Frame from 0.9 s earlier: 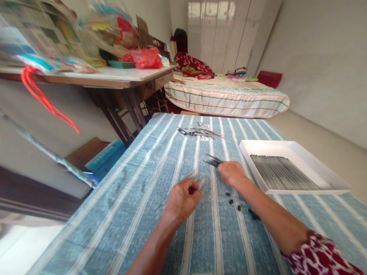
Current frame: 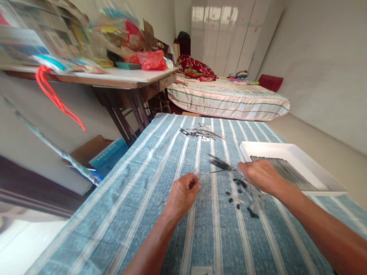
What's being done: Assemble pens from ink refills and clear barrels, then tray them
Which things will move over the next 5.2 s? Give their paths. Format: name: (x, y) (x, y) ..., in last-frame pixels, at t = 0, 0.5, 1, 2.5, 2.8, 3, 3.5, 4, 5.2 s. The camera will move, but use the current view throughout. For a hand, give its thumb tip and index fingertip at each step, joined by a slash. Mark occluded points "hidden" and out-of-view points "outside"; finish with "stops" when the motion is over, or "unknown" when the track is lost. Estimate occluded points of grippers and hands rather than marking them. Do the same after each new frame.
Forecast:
clear pen barrel: (194, 183) (199, 192) (201, 187) (209, 197) (209, 197) (209, 198) (211, 200) stops
black ink refill: (226, 170) (220, 179) hidden hidden hidden hidden hidden hidden hidden
small black end plug: hidden hidden (239, 186) (227, 190) (227, 191) (226, 192) hidden hidden hidden
left hand: (199, 185)/(199, 189) (206, 194)/(205, 197) (211, 187)/(207, 185) (219, 201)/(225, 190) (219, 202)/(226, 190) (218, 202)/(226, 192) (217, 204)/(225, 203) stops
right hand: (248, 170)/(245, 171) (241, 171)/(239, 174) (240, 189)/(240, 193) (229, 192)/(230, 191) (228, 192)/(229, 195) (226, 194)/(227, 195) (225, 193)/(231, 203) stops

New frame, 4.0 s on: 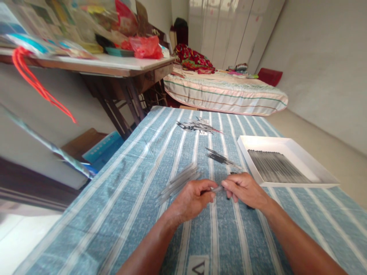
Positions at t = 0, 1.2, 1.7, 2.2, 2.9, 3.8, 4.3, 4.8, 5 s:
clear pen barrel: (208, 192) (208, 193) (207, 192) (205, 181) (203, 178) (199, 176) (202, 175) (267, 157) (265, 161)
small black end plug: hidden hidden hidden (215, 169) (186, 161) (183, 162) (188, 163) (258, 145) hidden
clear pen cap with black clip: hidden hidden hidden (235, 173) (230, 196) (219, 194) (221, 188) hidden hidden
left hand: (215, 196)/(222, 192) (214, 196)/(221, 193) (213, 194)/(217, 196) (210, 184)/(206, 189) (208, 175)/(205, 174) (209, 176)/(204, 176) (214, 179)/(211, 180) (206, 178)/(203, 175) (205, 178)/(203, 175)
right hand: (221, 185)/(227, 195) (222, 183)/(228, 195) (220, 181)/(228, 193) (235, 179)/(236, 183) (227, 200)/(229, 205) (216, 194)/(217, 201) (217, 188)/(214, 197) (272, 164)/(272, 169) (270, 165)/(270, 170)

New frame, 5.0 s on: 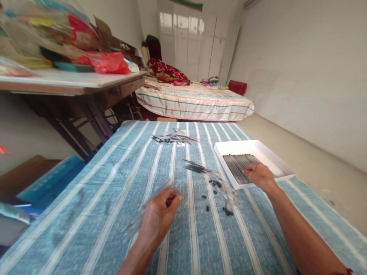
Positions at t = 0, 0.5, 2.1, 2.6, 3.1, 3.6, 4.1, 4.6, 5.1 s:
clear pen barrel: hidden hidden (167, 201) (167, 201) (170, 200) (172, 207) (182, 200) (175, 203) (177, 207)
black ink refill: hidden hidden (199, 173) (197, 178) (198, 185) (195, 191) (185, 198) hidden hidden
left hand: (182, 196)/(180, 194) (175, 194)/(174, 195) (176, 198)/(179, 193) (174, 199)/(178, 196) (176, 200)/(179, 196) (180, 205)/(184, 205) (185, 204)/(188, 203) (185, 201)/(187, 195) (190, 207)/(192, 197)
right hand: (244, 170)/(245, 174) (244, 170)/(246, 176) (205, 180)/(205, 178) (208, 182)/(207, 183) (216, 181)/(215, 181) (215, 179)/(211, 180) (206, 187)/(203, 187) (219, 194)/(220, 195) (221, 191)/(222, 193)

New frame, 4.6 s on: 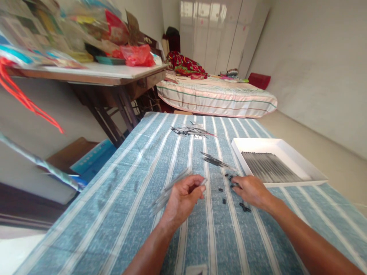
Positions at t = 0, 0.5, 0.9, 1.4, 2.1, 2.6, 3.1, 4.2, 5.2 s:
clear pen barrel: (195, 188) (197, 192) (198, 193) (198, 193) (200, 195) (203, 197) (205, 199) (206, 203) (207, 204)
small black end plug: hidden hidden hidden (236, 184) (227, 186) (221, 190) (218, 195) (219, 199) hidden
left hand: (205, 188)/(206, 183) (209, 194)/(211, 185) (210, 194)/(212, 187) (211, 196)/(214, 190) (211, 197)/(214, 191) (213, 199)/(218, 195) (212, 204)/(222, 201) (212, 206)/(217, 209) (213, 207)/(219, 210)
right hand: (236, 187)/(236, 188) (237, 185)/(238, 187) (236, 186)/(237, 188) (237, 186)/(237, 188) (229, 189)/(228, 192) (220, 196)/(222, 192) (218, 200)/(220, 199) (218, 202)/(220, 201) (219, 197)/(225, 209)

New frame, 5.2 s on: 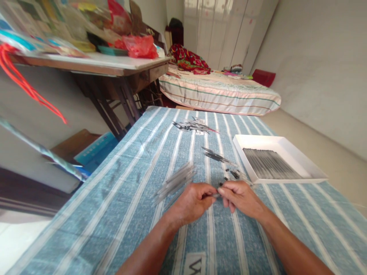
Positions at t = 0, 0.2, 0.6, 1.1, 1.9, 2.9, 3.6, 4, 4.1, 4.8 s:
clear pen barrel: (207, 196) (207, 196) (208, 196) (208, 195) (204, 192) (199, 189) (195, 187) (195, 181) (195, 181) (201, 178)
small black end plug: hidden hidden hidden hidden (217, 187) (189, 163) (182, 161) (183, 160) (184, 160) (191, 162)
clear pen cap with black clip: hidden hidden hidden hidden (234, 174) (213, 214) (210, 209) (206, 204) (206, 204) (212, 192)
left hand: (213, 199)/(218, 202) (214, 199)/(219, 203) (214, 199)/(220, 204) (213, 199)/(219, 205) (212, 194)/(212, 196) (201, 171)/(194, 174) (194, 168)/(188, 171) (195, 169)/(195, 174) (196, 169)/(197, 176) (205, 172)/(205, 178)
right hand: (219, 190)/(224, 202) (219, 193)/(224, 201) (220, 192)/(225, 202) (218, 192)/(222, 200) (236, 180)/(237, 184) (210, 217)/(212, 221) (206, 211)/(207, 215) (203, 202)/(204, 208) (204, 202)/(204, 208) (207, 195)/(210, 206)

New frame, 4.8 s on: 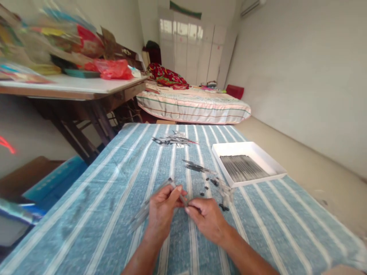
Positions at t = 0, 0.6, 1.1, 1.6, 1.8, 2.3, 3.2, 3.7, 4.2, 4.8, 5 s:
clear pen barrel: (180, 195) (237, 164) (238, 165) hidden hidden hidden hidden hidden hidden hidden hidden
small black end plug: (170, 180) (230, 155) hidden hidden hidden hidden hidden hidden hidden hidden hidden
left hand: (183, 187)/(184, 194) (187, 192)/(188, 196) (190, 197)/(191, 202) (190, 198)/(191, 205) (190, 200)/(191, 206) (190, 201)/(192, 208) (192, 204)/(194, 211) (193, 204)/(194, 211) (180, 195)/(183, 200) (179, 212)/(180, 214) (178, 208)/(180, 211)
right hand: (187, 211)/(191, 222) (242, 169)/(243, 172) (240, 169)/(242, 175) (239, 168)/(242, 174) (239, 168)/(243, 175) (239, 169)/(246, 176) (239, 169)/(244, 176) (241, 167)/(246, 175) (212, 177)/(213, 180) (203, 178)/(203, 177) (204, 178)/(204, 177)

